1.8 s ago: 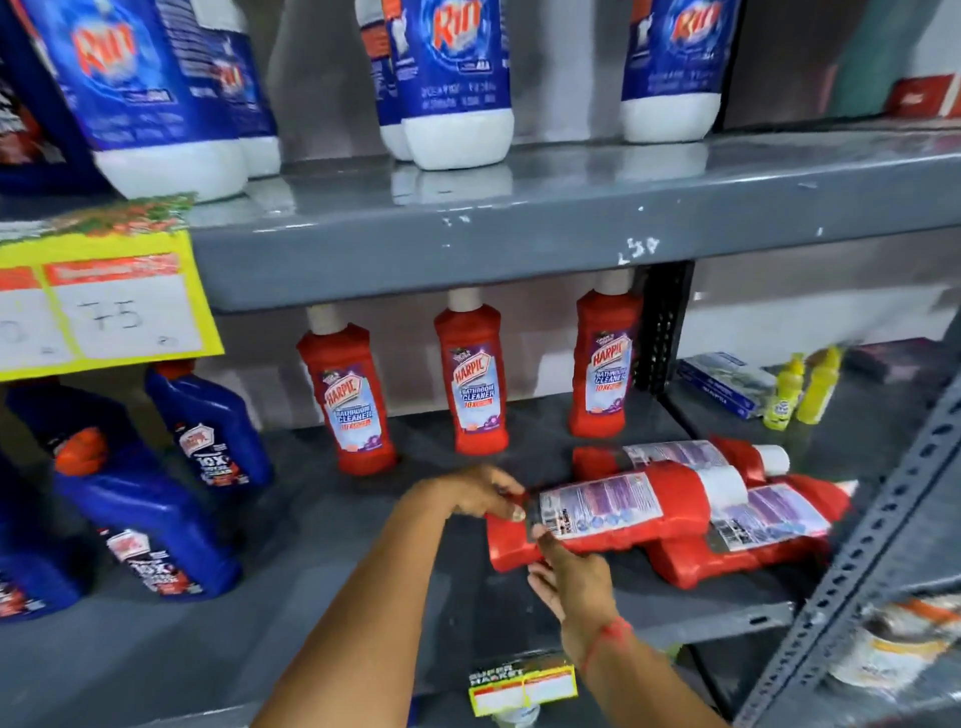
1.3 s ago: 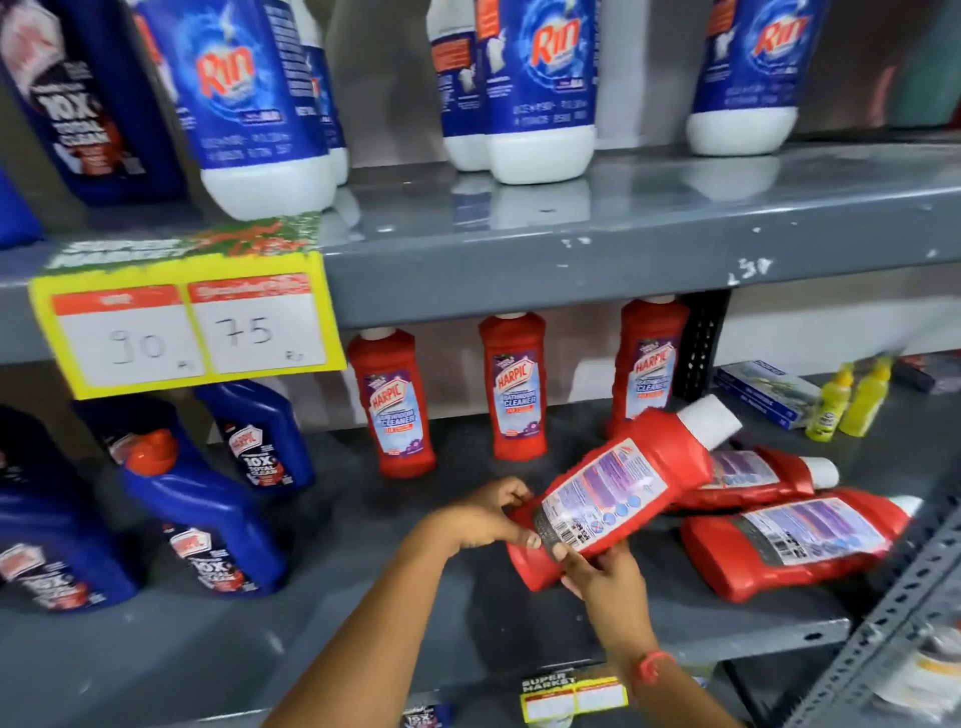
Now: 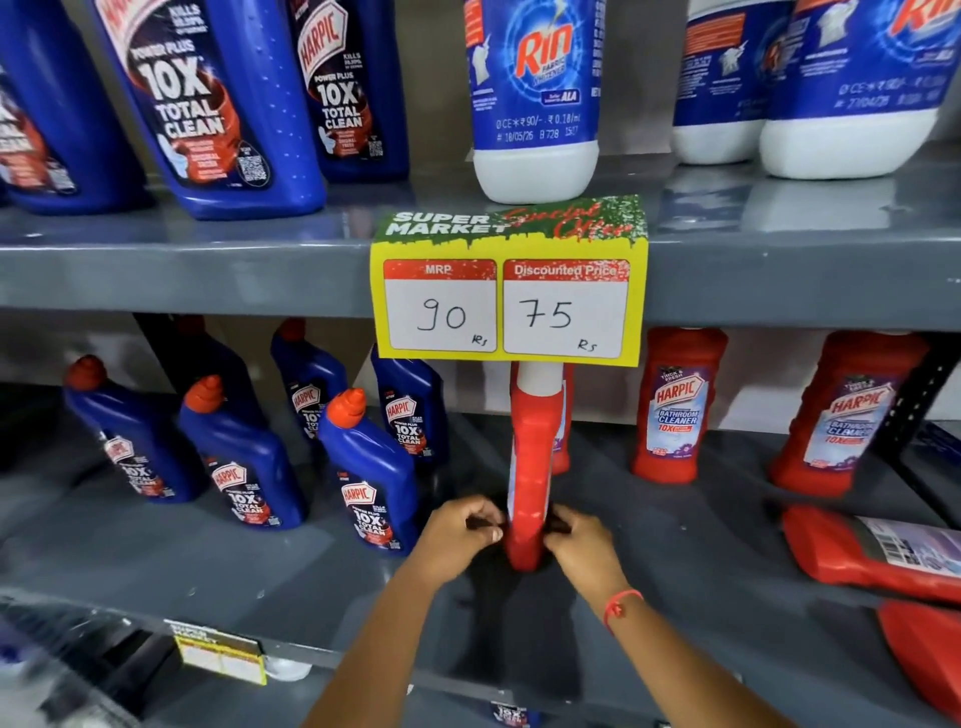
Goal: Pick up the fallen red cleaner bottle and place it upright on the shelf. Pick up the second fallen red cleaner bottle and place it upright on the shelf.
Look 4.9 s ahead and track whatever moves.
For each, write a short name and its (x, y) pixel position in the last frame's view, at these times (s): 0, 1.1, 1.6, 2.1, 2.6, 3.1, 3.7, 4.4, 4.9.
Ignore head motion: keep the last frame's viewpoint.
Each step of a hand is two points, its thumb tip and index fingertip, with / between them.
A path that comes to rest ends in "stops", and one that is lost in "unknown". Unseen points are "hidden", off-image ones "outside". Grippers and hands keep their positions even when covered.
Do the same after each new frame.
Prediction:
red Harpic cleaner bottle: (898, 552) (898, 552) (930, 557) (936, 554) (850, 495) (687, 478) (688, 478) (670, 463) (669, 467)
left hand: (496, 540)/(505, 532) (660, 540)/(634, 555) (835, 523)/(822, 532) (832, 536)/(822, 526) (763, 557)/(781, 517) (675, 565)/(672, 498) (638, 550)/(656, 537) (652, 545)/(629, 491) (675, 559)/(666, 565)
right hand: (541, 540)/(525, 519) (716, 550)/(717, 553) unknown

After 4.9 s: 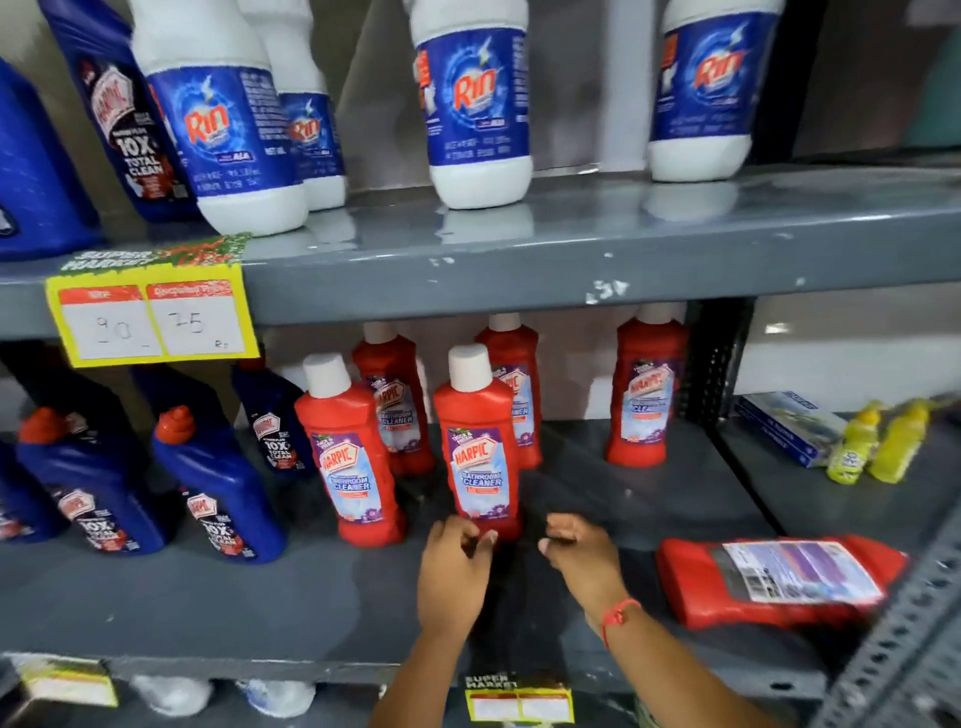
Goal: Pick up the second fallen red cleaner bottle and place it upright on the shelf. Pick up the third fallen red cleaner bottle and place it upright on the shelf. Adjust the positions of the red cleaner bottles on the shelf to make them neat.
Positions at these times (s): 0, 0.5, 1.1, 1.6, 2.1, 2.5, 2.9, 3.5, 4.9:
red Harpic cleaner bottle: (784, 579) (777, 580) (752, 536) (647, 451) (655, 456) (645, 452) (640, 447) (660, 480) (670, 484)
left hand: (490, 533)/(481, 538) (724, 554)/(717, 556) (691, 561)/(700, 544) (630, 517)/(616, 490) (608, 508)/(623, 503) (637, 526)/(616, 485) (627, 524)/(607, 501) (637, 565)/(614, 537) (468, 544)/(465, 526)
right hand: (541, 550)/(540, 525) (737, 589)/(779, 606) (718, 581)/(735, 565) (671, 520)/(685, 496) (616, 536)/(646, 498) (636, 543)/(655, 495) (641, 531)/(649, 501) (659, 570)/(664, 538) (496, 553)/(507, 524)

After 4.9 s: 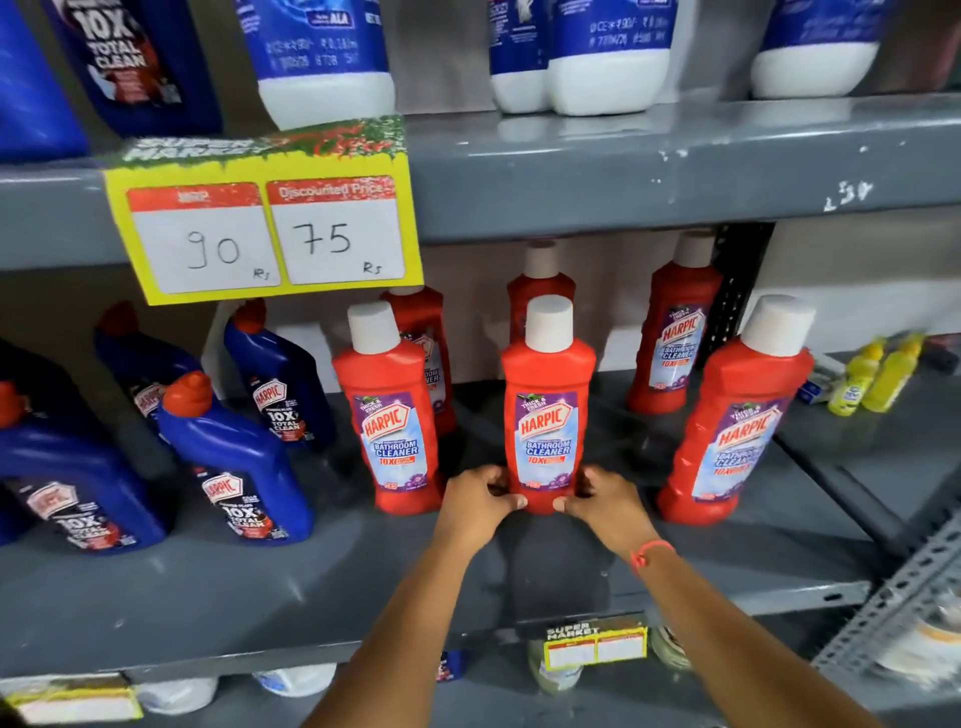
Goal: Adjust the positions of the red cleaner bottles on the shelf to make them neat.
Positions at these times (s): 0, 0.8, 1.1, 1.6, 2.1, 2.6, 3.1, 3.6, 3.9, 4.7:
red Harpic cleaner bottle: (387, 417) (387, 417) (399, 415) (407, 443) (406, 454) (419, 454) stops
red Harpic cleaner bottle: (547, 416) (562, 437) (562, 437) (562, 437) (562, 437) (562, 437) (562, 437) (575, 430) (580, 429) (557, 434)
left hand: (524, 499)/(514, 482) (408, 508)/(396, 491) (386, 487)/(381, 462) (391, 520)/(389, 497) (390, 538)/(384, 517) (407, 540)/(397, 518) (539, 541)/(517, 495) (563, 518)/(553, 501) (579, 519)/(567, 498) (691, 507)/(676, 488)
right hand: (553, 505)/(557, 475) (487, 545)/(478, 536) (420, 501)/(433, 469) (435, 530)/(443, 510) (435, 541)/(443, 511) (446, 541)/(454, 511) (569, 528)/(602, 485) (587, 520)/(594, 499) (601, 520)/(603, 497) (720, 505)/(713, 478)

